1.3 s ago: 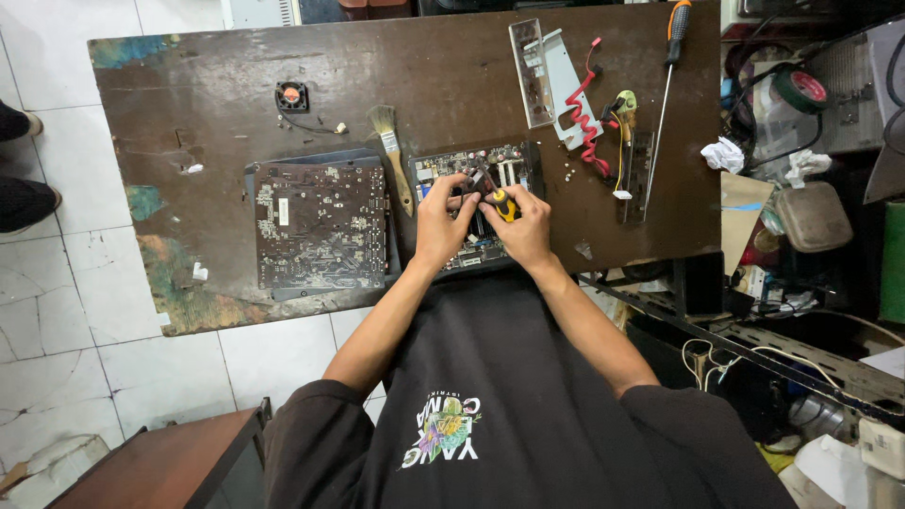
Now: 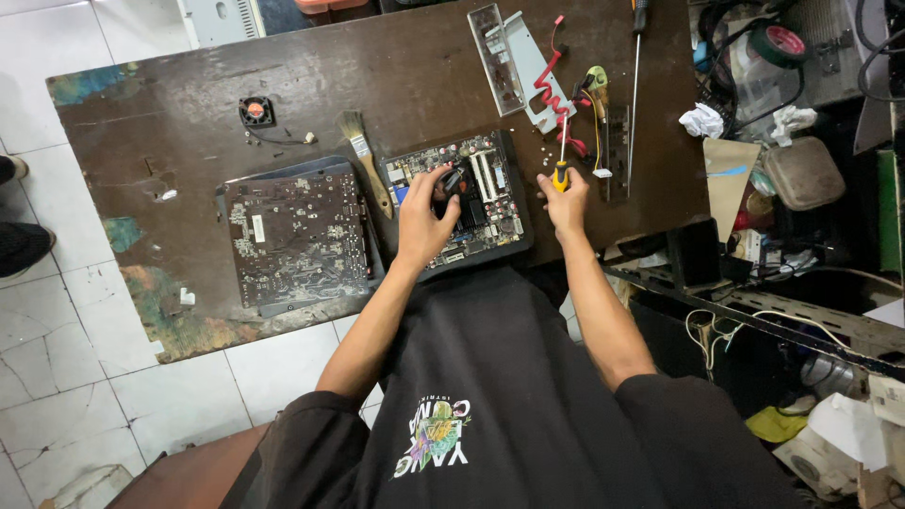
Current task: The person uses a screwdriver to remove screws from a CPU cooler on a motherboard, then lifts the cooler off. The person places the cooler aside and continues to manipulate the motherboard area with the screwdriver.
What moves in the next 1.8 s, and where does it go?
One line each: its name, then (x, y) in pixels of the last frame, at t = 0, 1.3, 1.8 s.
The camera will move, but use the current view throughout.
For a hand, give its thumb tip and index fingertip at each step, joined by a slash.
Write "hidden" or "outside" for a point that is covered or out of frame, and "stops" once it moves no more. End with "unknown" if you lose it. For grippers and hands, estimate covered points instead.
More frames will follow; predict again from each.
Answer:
yellow and black screwdriver: (561, 171) (508, 171) (509, 173)
small black CPU cooler fan: (451, 182) (468, 212) (474, 213)
left hand: (457, 199)/(451, 168) (465, 224)/(474, 197) (464, 218)/(471, 209)
right hand: (540, 176)/(549, 179) (482, 189)/(494, 182) (481, 191)/(494, 184)

